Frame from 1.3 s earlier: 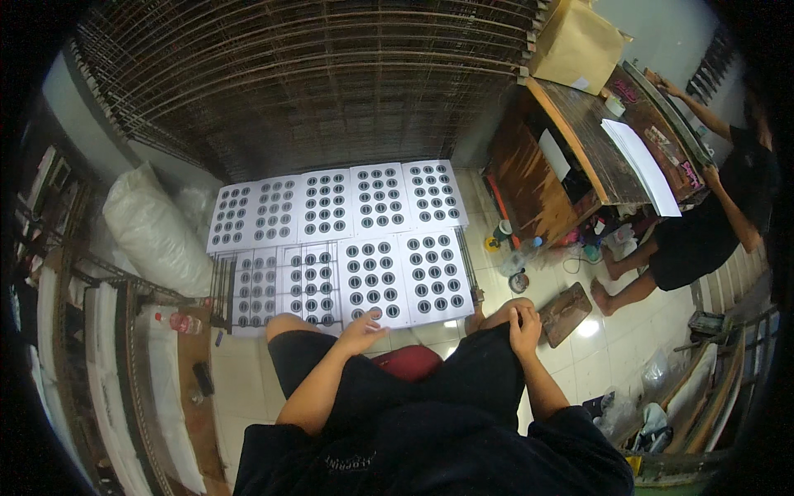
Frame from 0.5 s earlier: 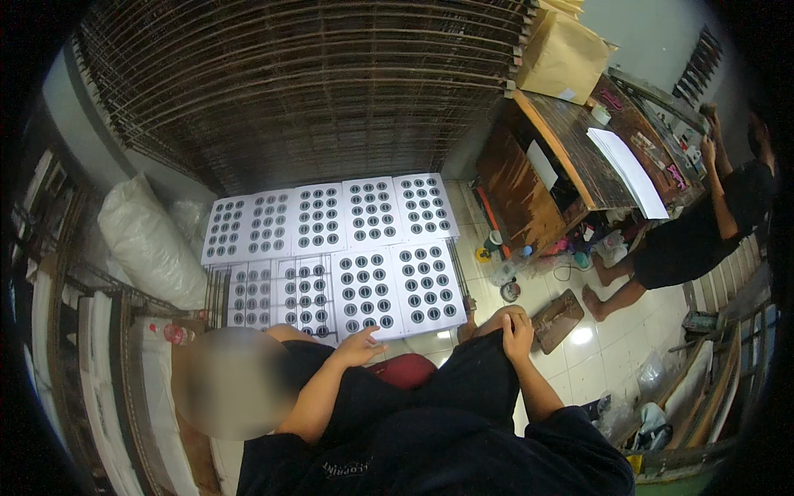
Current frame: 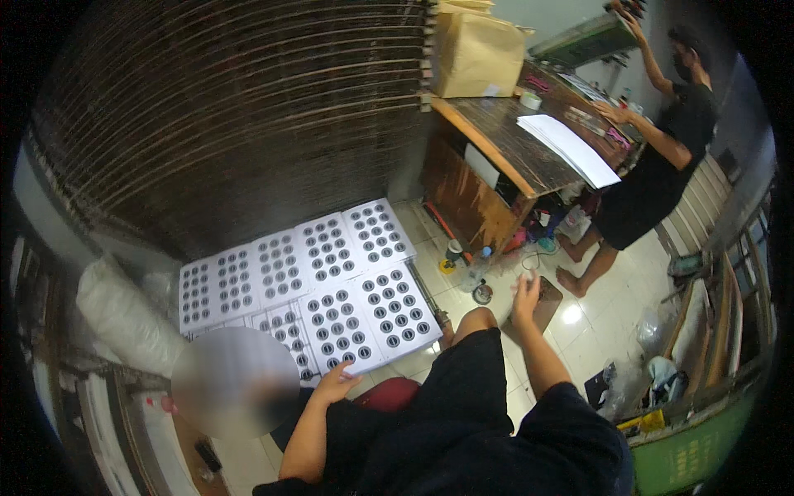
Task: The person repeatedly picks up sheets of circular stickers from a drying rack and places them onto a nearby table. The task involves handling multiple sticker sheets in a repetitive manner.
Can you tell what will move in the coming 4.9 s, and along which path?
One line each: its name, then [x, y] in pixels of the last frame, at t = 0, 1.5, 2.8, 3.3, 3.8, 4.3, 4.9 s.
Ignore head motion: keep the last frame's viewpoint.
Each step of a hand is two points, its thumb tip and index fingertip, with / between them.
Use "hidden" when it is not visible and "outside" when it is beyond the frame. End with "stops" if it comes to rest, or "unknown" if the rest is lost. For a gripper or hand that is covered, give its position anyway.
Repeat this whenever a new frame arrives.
white sheet of round black stickers: hidden [545, 176] [234, 322] [276, 346] [289, 353] stops
left hand: [361, 379]/[351, 364] [385, 378]/[372, 358] [235, 368]/[216, 361] [275, 383]/[260, 383] [289, 393]/[276, 393] stops
right hand: [526, 274]/[532, 268] [565, 212]/[564, 205] [488, 317]/[488, 317] [480, 315]/[482, 313] stops

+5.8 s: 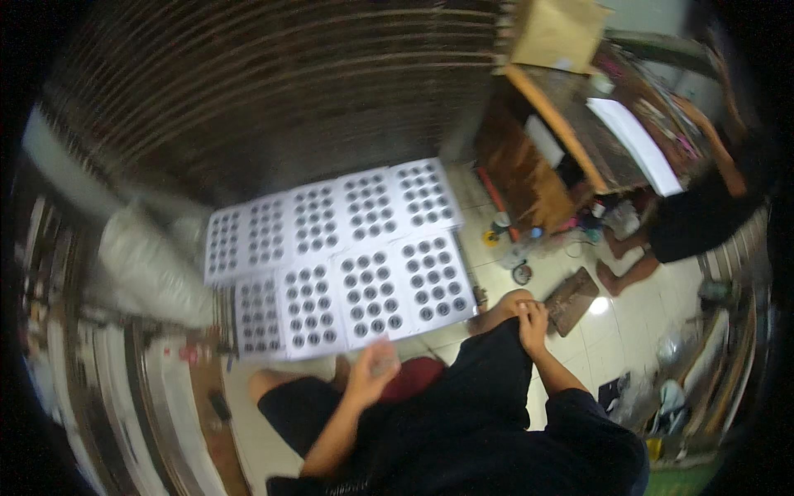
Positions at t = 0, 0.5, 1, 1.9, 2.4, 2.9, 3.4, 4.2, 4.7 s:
white sheet of round black stickers: hidden hidden [623, 150] [458, 219] [217, 293] [246, 321] [250, 319] stops
left hand: [391, 362]/[380, 339] [388, 359]/[375, 348] [383, 360]/[372, 347] [439, 316]/[427, 289] [230, 350]/[222, 343] [253, 359]/[246, 357] [259, 357]/[253, 356] [261, 356]/[256, 355] [265, 364]/[257, 368]
right hand: [523, 306]/[524, 303] [650, 214]/[642, 214] [683, 182]/[661, 172] [468, 305]/[464, 285] [507, 311]/[515, 295] [521, 303]/[528, 296] [520, 303]/[528, 295] [521, 302]/[528, 294] [518, 296]/[526, 286]

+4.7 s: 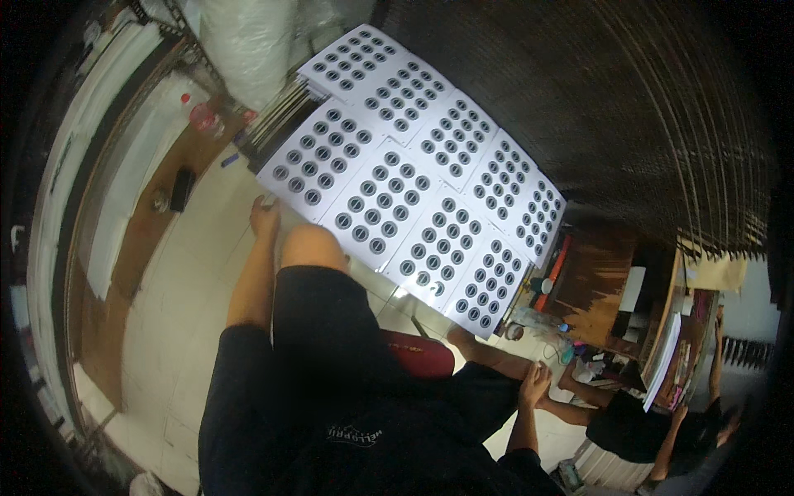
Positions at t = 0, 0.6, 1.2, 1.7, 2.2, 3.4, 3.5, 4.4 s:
white sheet of round black stickers: hidden hidden hidden hidden hidden [664, 360] [650, 352] [556, 218]
hinged wire drying rack tray: hidden [562, 58] [526, 99] [439, 183] [449, 184] stops
left hand: [278, 201]/[263, 196] [331, 265]/[328, 257] [331, 259]/[326, 253] [321, 255]/[320, 248] [304, 253]/[305, 247] [314, 256]/[311, 251] [330, 256]/[327, 251] [320, 248]/[310, 243]
right hand: [535, 364]/[542, 361] [672, 201]/[685, 199] [650, 237]/[649, 246] [455, 318]/[466, 310] [597, 363]/[590, 352] [631, 406]/[634, 395] [609, 403]/[613, 393] [536, 243]/[540, 243]

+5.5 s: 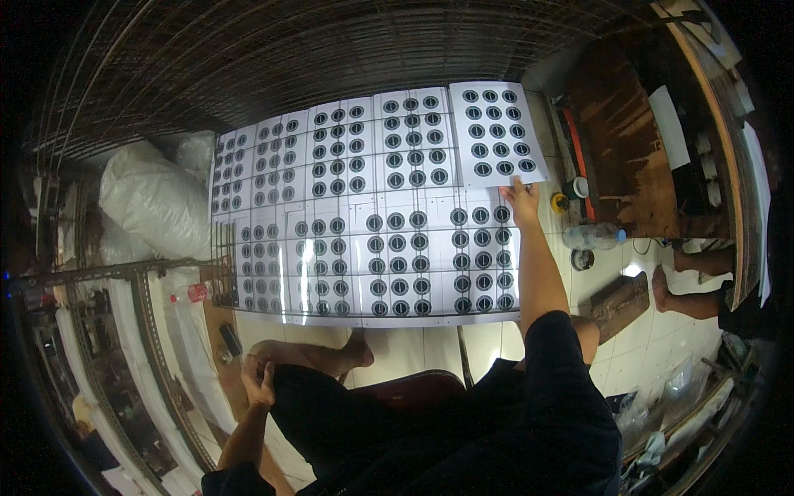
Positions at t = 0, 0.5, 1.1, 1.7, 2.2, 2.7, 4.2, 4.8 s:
white sheet of round black stickers: [496, 131] [495, 133] [496, 134] [486, 151] stops
white sheet of round black stickers: hidden hidden hidden hidden hidden hidden [710, 266] [521, 275]
left hand: [272, 362]/[269, 357] [272, 362]/[269, 357] [272, 361]/[269, 357] [274, 356]/[272, 352] [270, 359]/[270, 355] [274, 356]/[272, 353] [418, 394]/[410, 362] [449, 339]/[440, 312]
right hand: [513, 177]/[521, 173] [532, 176]/[529, 185] [536, 180]/[533, 189] [556, 230]/[586, 227] [703, 323]/[713, 326] unknown

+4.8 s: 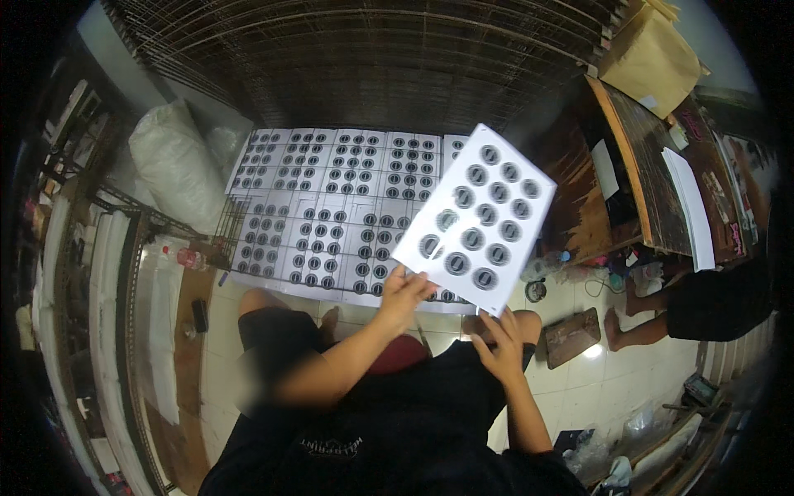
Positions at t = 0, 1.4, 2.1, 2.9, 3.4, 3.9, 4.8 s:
white sheet of round black stickers: [479, 217] [415, 163] stops
left hand: [425, 276]/[420, 258] [400, 204]/[391, 201] [400, 204]/[390, 203] [398, 205]/[392, 205] [389, 210]/[395, 207] [402, 236]/[393, 234] [384, 328]/[380, 323]
right hand: [476, 336]/[490, 311] [517, 346]/[518, 334] stops

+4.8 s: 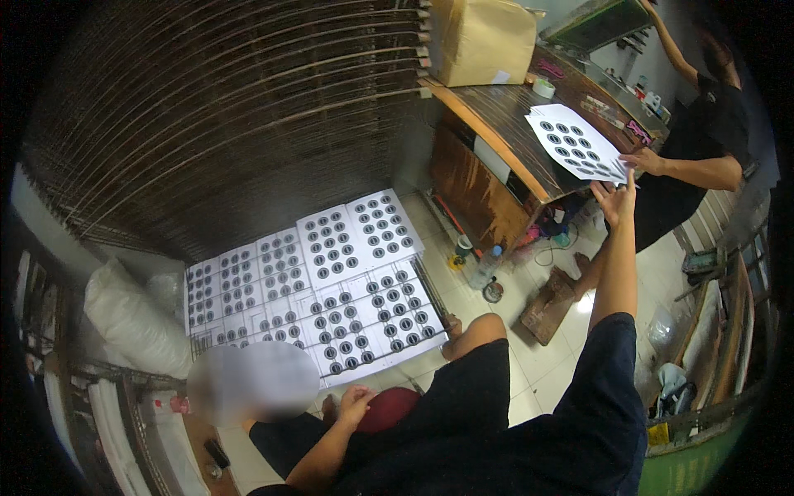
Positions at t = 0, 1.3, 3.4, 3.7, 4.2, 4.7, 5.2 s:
white sheet of round black stickers: [576, 148] [419, 227] [278, 263] stops
left hand: [372, 391]/[367, 389] [401, 340]/[381, 311] [285, 302]/[282, 302] [285, 303]/[279, 307] [308, 315]/[301, 314] [374, 398]/[377, 389] [378, 393]/[374, 388]
right hand: [630, 169]/[612, 167] [449, 311]/[465, 285] [489, 340]/[491, 330] [490, 342]/[493, 330] [485, 352]/[492, 334] [477, 348]/[484, 334] [625, 195]/[615, 196]

